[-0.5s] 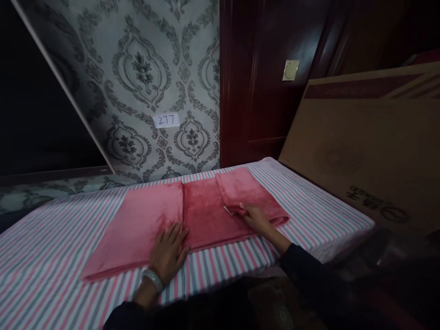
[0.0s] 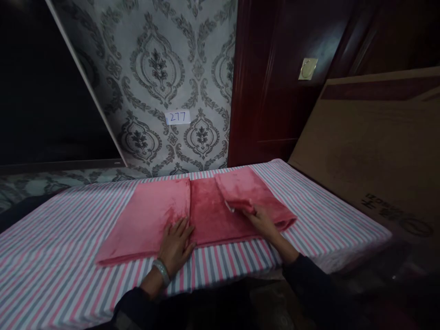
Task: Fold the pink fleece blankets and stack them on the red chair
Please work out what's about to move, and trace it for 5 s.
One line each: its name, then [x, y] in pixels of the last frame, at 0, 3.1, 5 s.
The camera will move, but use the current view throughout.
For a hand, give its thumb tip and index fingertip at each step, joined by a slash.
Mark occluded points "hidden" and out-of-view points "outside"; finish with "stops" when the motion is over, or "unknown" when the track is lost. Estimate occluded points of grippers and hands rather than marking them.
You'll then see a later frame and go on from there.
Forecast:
right hand: [244, 208]/[243, 212] [220, 241]/[222, 213] [242, 182]/[239, 175]

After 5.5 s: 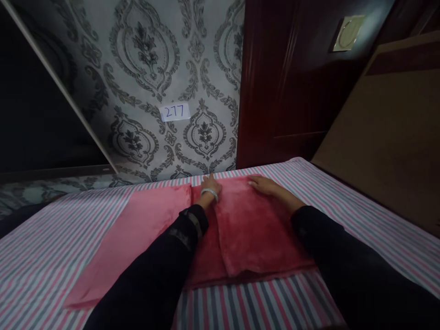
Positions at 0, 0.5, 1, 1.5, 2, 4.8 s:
pink fleece blanket: [210, 225] [208, 232] [204, 228] [204, 228] [204, 228] [200, 226]
left hand: [223, 183]/[218, 176] [240, 195]/[229, 184] [251, 203]/[237, 188] unknown
right hand: [247, 183]/[245, 177] [249, 186]/[250, 179] [259, 186]/[258, 178] [265, 210]/[263, 197] [269, 234]/[266, 215] unknown

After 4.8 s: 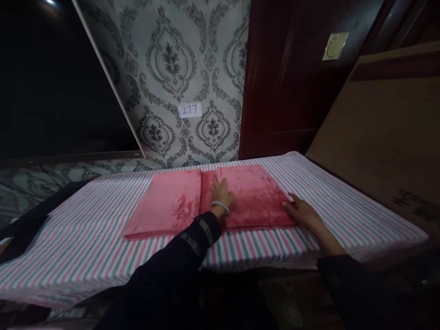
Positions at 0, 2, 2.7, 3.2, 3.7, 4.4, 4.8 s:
pink fleece blanket: [208, 197] [172, 200] [174, 201] [175, 199] [200, 226] [183, 221] [173, 222]
left hand: [237, 194]/[231, 181] [147, 197]/[158, 198] unknown

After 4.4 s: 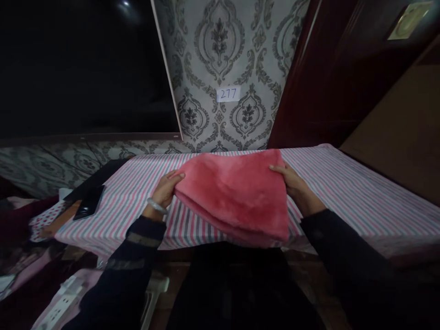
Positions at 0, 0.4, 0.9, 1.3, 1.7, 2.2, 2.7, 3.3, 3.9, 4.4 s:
pink fleece blanket: [235, 194] [216, 197] [216, 195] [217, 195] [212, 195] [220, 198] [216, 194] stops
left hand: [187, 176]/[185, 173] [176, 206]/[172, 204] [175, 206]/[170, 213] [178, 204]/[172, 210] [170, 205]/[164, 205] [230, 178]/[229, 167] [240, 183]/[242, 170] [243, 181]/[247, 173] [200, 173]/[197, 169] [200, 173]/[194, 166]
right hand: [268, 167]/[268, 160] [244, 172]/[243, 174] [256, 194]/[254, 194] [254, 197]/[252, 187] [251, 205]/[249, 191] [250, 174]/[248, 170] [243, 170]/[241, 159] [229, 157]/[228, 147] [228, 172]/[233, 165] [230, 172]/[234, 165]

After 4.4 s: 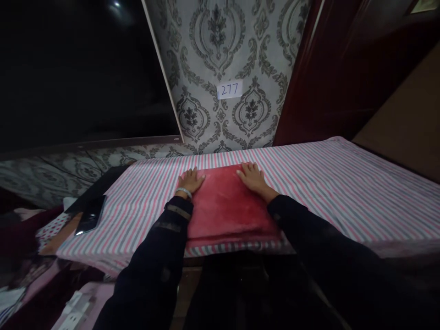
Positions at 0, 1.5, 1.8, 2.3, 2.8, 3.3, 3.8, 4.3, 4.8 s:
left hand: [204, 177]/[197, 169] [241, 235]/[245, 215] [261, 199]/[266, 187] [261, 178]/[263, 177] [263, 176]/[265, 168] [232, 176]/[236, 168] [234, 187]/[236, 176] [223, 196]/[226, 181] [211, 237]/[206, 216]
right hand: [236, 173]/[240, 165] [260, 237]/[251, 220] [251, 230]/[245, 212] [251, 232]/[246, 214] [254, 231]/[247, 214] [217, 227]/[204, 212] [216, 236]/[203, 222] [220, 241]/[206, 233] [185, 194]/[181, 183]

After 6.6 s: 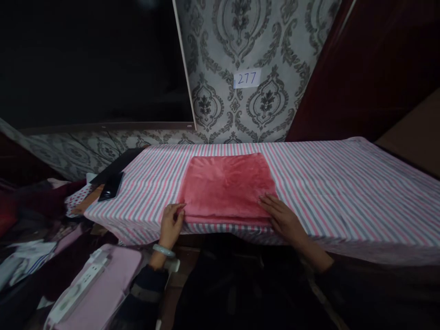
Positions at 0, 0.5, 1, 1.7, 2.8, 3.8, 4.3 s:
left hand: [181, 208]/[185, 203] [231, 223]/[235, 203] [244, 228]/[247, 206] [213, 205]/[211, 187] [179, 211]/[180, 195] [204, 204]/[206, 191] [263, 170]/[264, 159]
right hand: [269, 213]/[256, 201] [243, 207]/[234, 198] [216, 171]/[217, 160] [199, 166]/[199, 158] [184, 215]/[176, 201] [222, 234]/[212, 214] [242, 207]/[236, 191]

